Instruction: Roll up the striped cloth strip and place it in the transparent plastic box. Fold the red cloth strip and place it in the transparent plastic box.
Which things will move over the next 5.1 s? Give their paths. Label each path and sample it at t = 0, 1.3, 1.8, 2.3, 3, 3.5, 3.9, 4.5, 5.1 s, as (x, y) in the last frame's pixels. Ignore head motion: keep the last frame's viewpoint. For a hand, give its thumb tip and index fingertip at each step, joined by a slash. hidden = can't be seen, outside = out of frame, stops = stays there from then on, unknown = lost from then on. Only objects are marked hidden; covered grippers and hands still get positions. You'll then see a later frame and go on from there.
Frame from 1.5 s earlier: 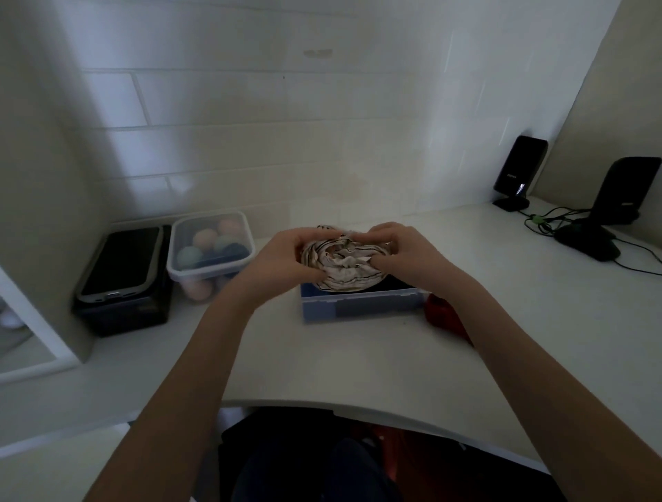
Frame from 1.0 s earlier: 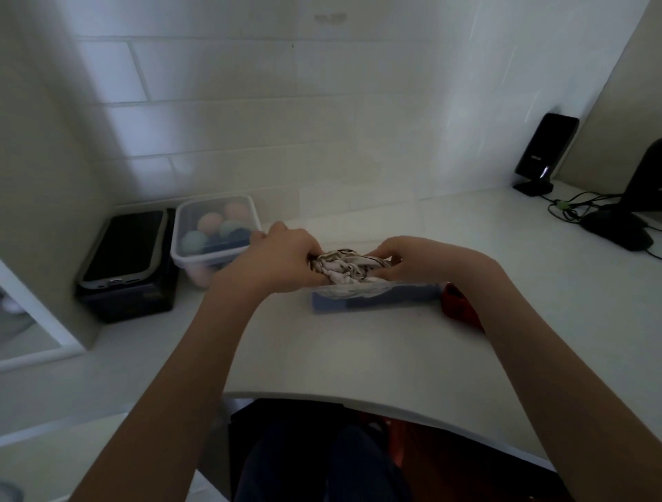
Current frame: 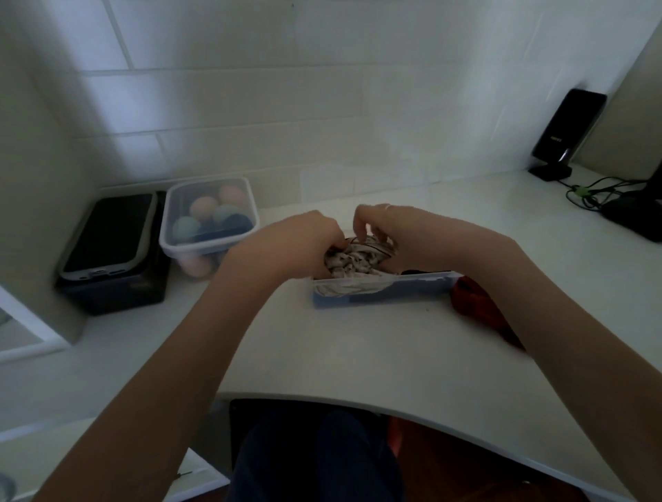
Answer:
black fabric band: (416, 273) (416, 273) (416, 273) (416, 273) (444, 261) (465, 215) (449, 214) (455, 234) (443, 268)
left hand: (331, 262)/(342, 252) (313, 274)/(342, 237) (339, 263)/(345, 251) (335, 268)/(345, 239) (392, 258)/(403, 255) (428, 205)/(416, 214) (416, 200)/(431, 197) (428, 225)/(423, 203) (427, 250)/(416, 252)
right hand: (379, 265)/(359, 235) (383, 272)/(357, 253) (369, 269)/(353, 262) (373, 254)/(359, 236) (431, 247)/(423, 225) (450, 192)/(461, 183) (437, 231)/(436, 217) (441, 204)/(444, 179) (416, 241)/(411, 240)

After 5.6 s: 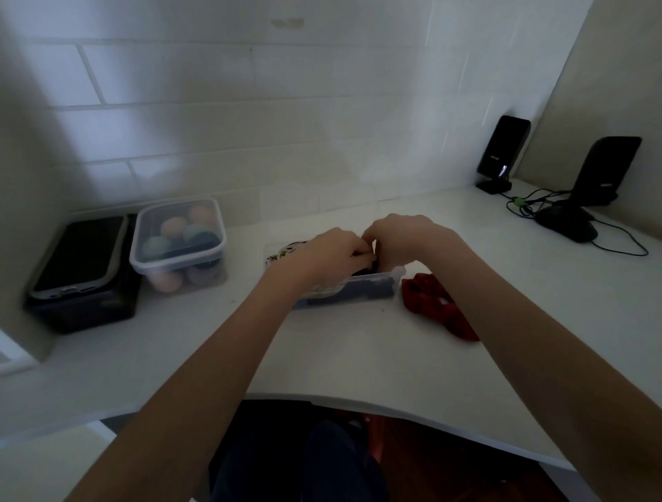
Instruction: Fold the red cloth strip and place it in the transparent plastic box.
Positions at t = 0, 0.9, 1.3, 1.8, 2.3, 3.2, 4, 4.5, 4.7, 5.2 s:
black fabric band: (372, 263) (382, 230) (381, 227) (376, 211) (374, 207) (366, 215) (356, 223) (379, 240) (375, 257) (373, 267)
left hand: (371, 253)/(368, 264) (375, 251)/(371, 234) (377, 229)/(381, 220) (378, 207)/(367, 211) (366, 219)/(377, 231) (365, 210)/(369, 216) (346, 203)/(359, 197) (345, 227)/(364, 227) (351, 231)/(362, 229) (361, 252)/(364, 263)
right hand: (375, 269)/(367, 257) (385, 197)/(383, 197) (390, 188)/(385, 201) (370, 223)/(376, 195) (378, 212)/(378, 190) (374, 214)/(370, 192) (370, 255)/(352, 214) (377, 223)/(386, 219) (371, 242)/(380, 241) (378, 252)/(368, 256)

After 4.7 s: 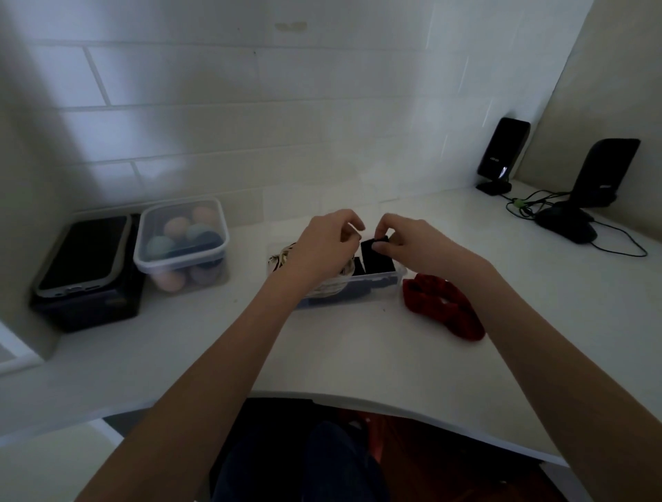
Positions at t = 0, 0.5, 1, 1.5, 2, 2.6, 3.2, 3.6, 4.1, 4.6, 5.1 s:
black fabric band: (376, 257) (374, 267) (367, 266) (374, 259) (375, 264) (363, 264) stops
red cloth strip: (444, 305) (444, 305) (444, 305) (444, 305) (444, 305) (444, 305) (444, 305) (444, 305) (435, 297) (402, 249) (389, 227)
left hand: (353, 232)/(364, 230) (362, 252)/(365, 263) (361, 245)/(362, 255) (365, 231)/(368, 235) (373, 255)/(351, 277) (352, 266)/(358, 274) (354, 265)/(361, 266) (347, 238)/(358, 240) (372, 249)/(373, 248) (372, 218)/(386, 217) (376, 215)/(389, 204)
right hand: (372, 242)/(381, 241) (379, 253)/(370, 256) (369, 268)/(372, 264) (382, 242)/(377, 238) (370, 261)/(367, 258) (362, 268)/(357, 262) (366, 260)/(359, 260) (405, 226)/(396, 223) (423, 246)/(424, 251) (403, 209)/(408, 207) (379, 231)/(387, 212)

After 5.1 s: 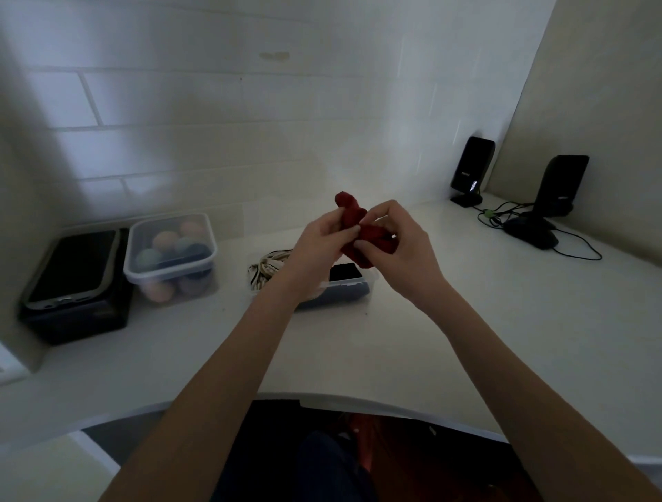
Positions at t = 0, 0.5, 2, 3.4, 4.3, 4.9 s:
red cloth strip: (363, 232) (344, 230) (346, 235) (345, 270) (341, 264) (341, 264)
left hand: (356, 225)/(367, 214) (345, 229)/(346, 215) (344, 236)/(354, 228) (331, 266)/(337, 260) (330, 255)/(334, 250) (293, 231)/(308, 236)
right hand: (358, 239)/(365, 221) (351, 229)/(355, 212) (348, 230)/(348, 231) (364, 284)/(358, 266) (359, 247)/(347, 241) (390, 251)/(362, 253)

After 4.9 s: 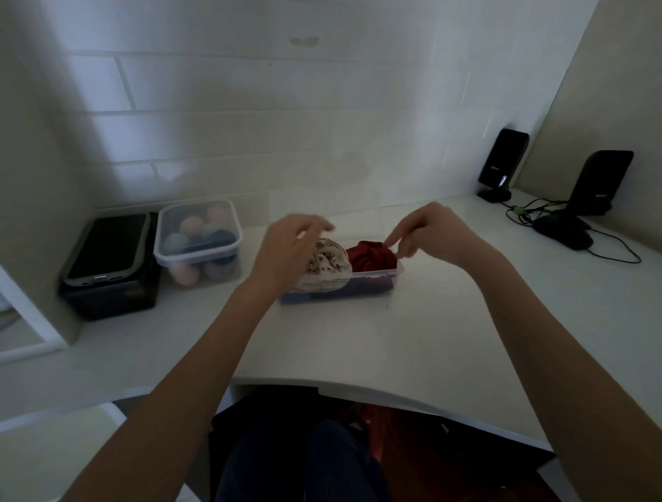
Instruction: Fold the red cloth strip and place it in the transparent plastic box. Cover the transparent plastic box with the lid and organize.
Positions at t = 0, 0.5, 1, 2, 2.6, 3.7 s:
transparent plastic box with hinged lid: (338, 272) (335, 270) (335, 267) (332, 269) (332, 262) (288, 218)
left hand: (318, 220)/(333, 226) (282, 265)/(262, 225) (247, 232)/(279, 226) (308, 266)/(299, 233) (294, 253)/(295, 252) (270, 233)/(269, 226)
right hand: (416, 244)/(387, 245) (368, 249)/(381, 228) (397, 219)/(378, 217) (369, 249)/(366, 228) (373, 247)/(365, 242) (310, 225)/(297, 207)

